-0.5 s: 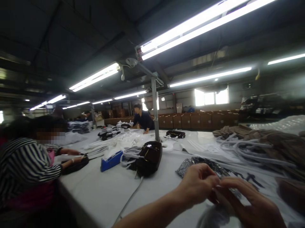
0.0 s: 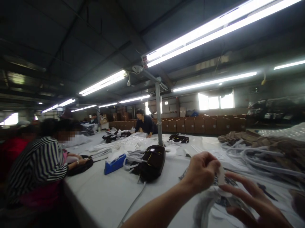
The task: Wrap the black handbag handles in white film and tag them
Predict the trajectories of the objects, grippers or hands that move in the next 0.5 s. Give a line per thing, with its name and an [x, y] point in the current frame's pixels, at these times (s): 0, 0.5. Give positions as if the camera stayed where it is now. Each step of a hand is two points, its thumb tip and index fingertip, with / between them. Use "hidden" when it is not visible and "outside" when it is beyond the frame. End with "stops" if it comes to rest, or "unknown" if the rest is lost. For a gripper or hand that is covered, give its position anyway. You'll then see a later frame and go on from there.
strip of white film: [221, 175] [211, 171]
left hand: [220, 162]/[219, 165] [203, 154]/[204, 158]
right hand: [226, 207]/[221, 189] [222, 211]/[215, 188]

